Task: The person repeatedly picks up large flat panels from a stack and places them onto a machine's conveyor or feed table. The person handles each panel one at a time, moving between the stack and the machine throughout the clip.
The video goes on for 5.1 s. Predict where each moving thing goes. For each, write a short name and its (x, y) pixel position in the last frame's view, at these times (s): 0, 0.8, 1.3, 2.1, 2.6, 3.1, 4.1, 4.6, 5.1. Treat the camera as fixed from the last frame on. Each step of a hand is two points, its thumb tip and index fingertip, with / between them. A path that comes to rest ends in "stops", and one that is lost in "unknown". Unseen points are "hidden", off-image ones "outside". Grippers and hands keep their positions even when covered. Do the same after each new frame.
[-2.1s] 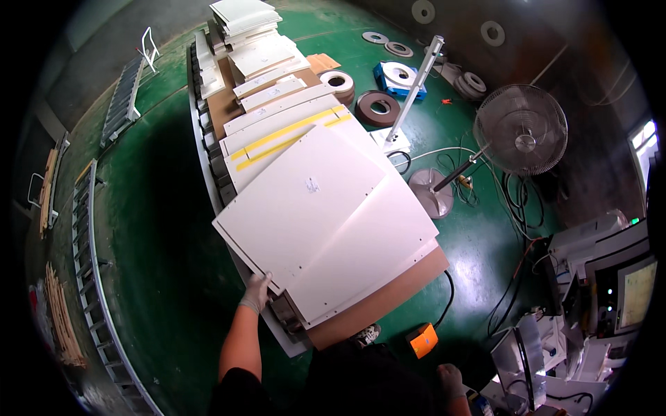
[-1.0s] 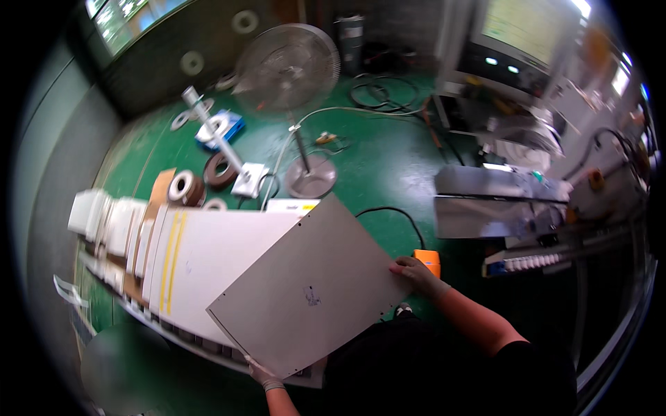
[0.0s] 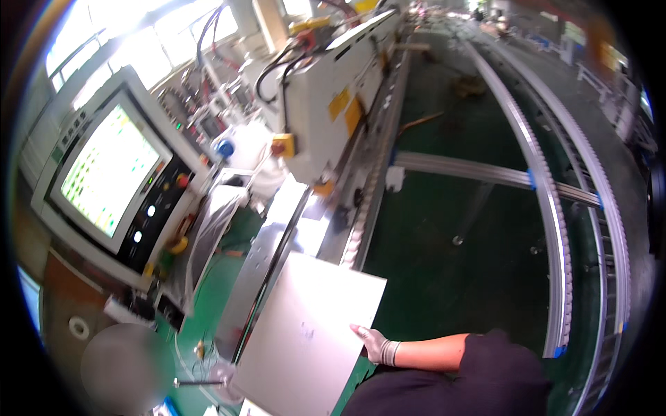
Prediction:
small white grooved panel: (309, 333) (319, 281) (335, 240) (356, 182) hidden hidden hidden hidden hidden
left hand: (288, 405)/(295, 397) (330, 410)/(334, 412) outside outside outside outside outside outside outside
right hand: (351, 324)/(346, 328) (358, 282)/(352, 293) (379, 219)/(364, 223) (382, 214)/(383, 215) (358, 342)/(362, 346) (388, 369)/(388, 366) (391, 402)/(394, 397) outside outside

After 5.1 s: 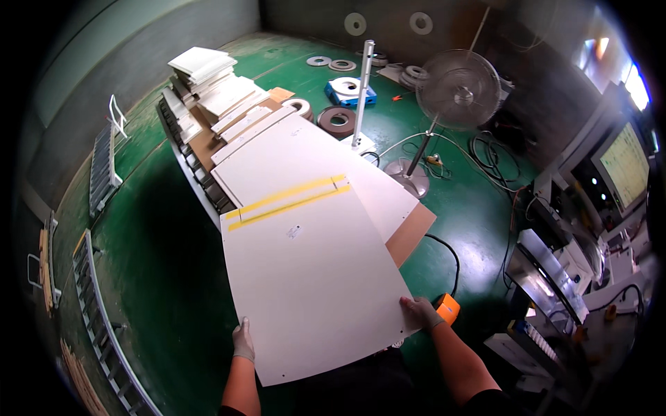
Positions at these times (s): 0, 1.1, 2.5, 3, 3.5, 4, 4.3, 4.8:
white panel with yellow tape: (312, 276) (398, 284) (512, 368) (524, 364) (534, 352) (556, 324) (559, 317) (563, 316)
left hand: (244, 317)/(253, 322) (290, 299)/(295, 310) (463, 346)/(461, 354) (468, 368)/(456, 373) (514, 290)/(521, 278) (521, 282)/(533, 271) (520, 281)/(532, 270) (519, 278)/(529, 267)
right hand: (402, 298)/(404, 307) (455, 368)/(448, 375) (453, 414)/(452, 405) outside/(461, 412) outside/(465, 407) outside outside outside

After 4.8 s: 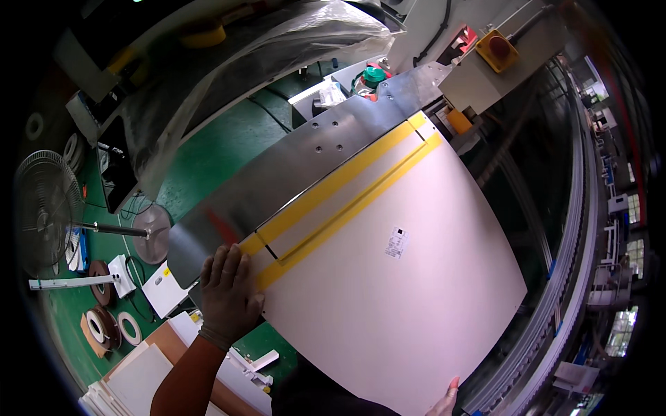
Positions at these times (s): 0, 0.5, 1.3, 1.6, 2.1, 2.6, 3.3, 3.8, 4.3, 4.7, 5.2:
white panel with yellow tape: (393, 276) (438, 215) (486, 188) (500, 174) (643, 189) stops
left hand: (253, 297)/(241, 258) (296, 284)/(272, 239) (368, 203)/(349, 158) (371, 200)/(354, 156) (367, 196)/(351, 155) (331, 193)/(316, 162) (275, 261)/(247, 235) (277, 263)/(249, 239) (279, 258)/(254, 234) (282, 261)/(258, 238) (266, 359)/(241, 347)
right hand: (457, 379)/(439, 372) (477, 359)/(461, 356) (525, 282)/(511, 276) (532, 264)/(522, 261) (529, 250)/(519, 250) (411, 278)/(410, 277) (410, 314)/(407, 316) (422, 322)/(416, 333) (427, 307)/(420, 316) (421, 317)/(418, 321) (409, 296)/(409, 302)

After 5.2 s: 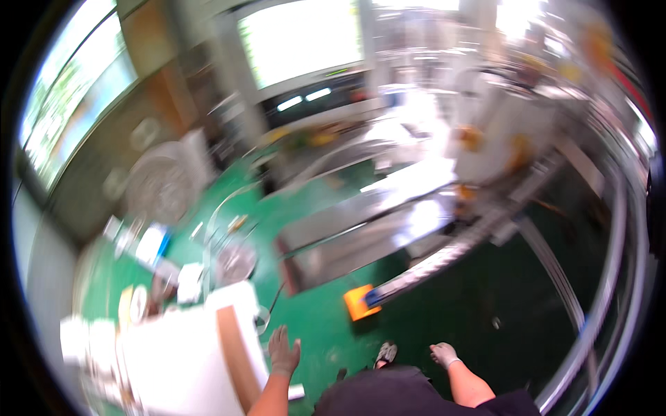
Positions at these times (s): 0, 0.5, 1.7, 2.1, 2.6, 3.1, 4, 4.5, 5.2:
large white grooved panel: (177, 364) (177, 364) (223, 399) (271, 413) (344, 407) (385, 371) (403, 318) (416, 276) (470, 248)
left hand: (299, 342)/(285, 327) outside outside outside outside (295, 360)/(309, 361) (337, 325)/(328, 336) (328, 304)/(327, 310) (385, 269)/(396, 279)
right hand: (431, 346)/(430, 353) (391, 358)/(394, 359) (311, 387)/(314, 389) (388, 394)/(382, 396) outside outside outside outside (524, 377)/(515, 380)

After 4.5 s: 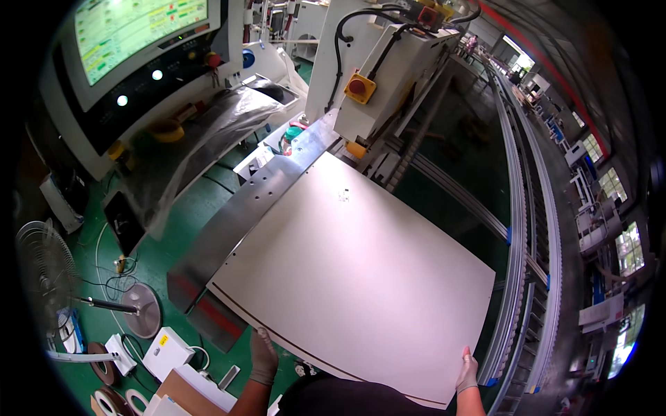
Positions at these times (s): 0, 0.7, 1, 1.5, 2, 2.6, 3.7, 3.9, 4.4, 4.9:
large white grooved panel: (359, 276) (411, 191) (427, 194) (440, 180) (501, 116) stops
white panel with six holes: outside outside outside outside outside outside outside outside outside (276, 402)
left hand: (264, 330)/(266, 333) (301, 262)/(317, 265) (326, 223)/(339, 227) (306, 240)/(309, 246) (276, 373)/(273, 370) outside outside outside outside outside
right hand: (469, 348)/(459, 350) (484, 298)/(475, 302) (486, 273)/(477, 275) (483, 263)/(480, 265) (376, 289)/(374, 292) (384, 285)/(386, 287) (280, 397)/(280, 395) (269, 411)/(267, 406) (274, 354)/(269, 354) (423, 299)/(401, 302)

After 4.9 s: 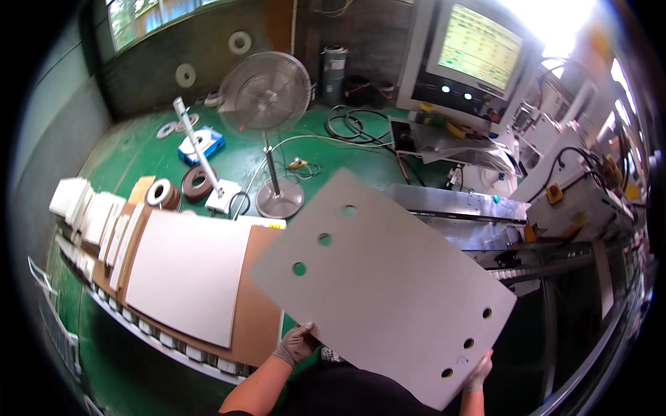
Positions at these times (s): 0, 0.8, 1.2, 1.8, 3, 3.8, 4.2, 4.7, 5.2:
white panel with six holes: (385, 291) (487, 307) (505, 302) (538, 288) (563, 283) (563, 283) hidden hidden hidden
plain white panel: (189, 272) (189, 272) (189, 272) (189, 272) (189, 272) (189, 272) (186, 271) (211, 268) (226, 270)
left hand: (312, 322)/(319, 314) (411, 280)/(406, 287) (426, 271)/(417, 284) (460, 254)/(454, 265) (459, 279)/(452, 278) (223, 347)/(229, 351) (226, 339)/(228, 348) (292, 310)/(299, 319) (293, 316)/(302, 317)
right hand: (493, 348)/(479, 340) outside/(456, 407) (453, 415)/(443, 410) (490, 402)/(480, 401) (507, 357)/(503, 356) (471, 356)/(470, 357) (437, 360)/(437, 355) (449, 360)/(449, 358) (424, 375)/(425, 374)

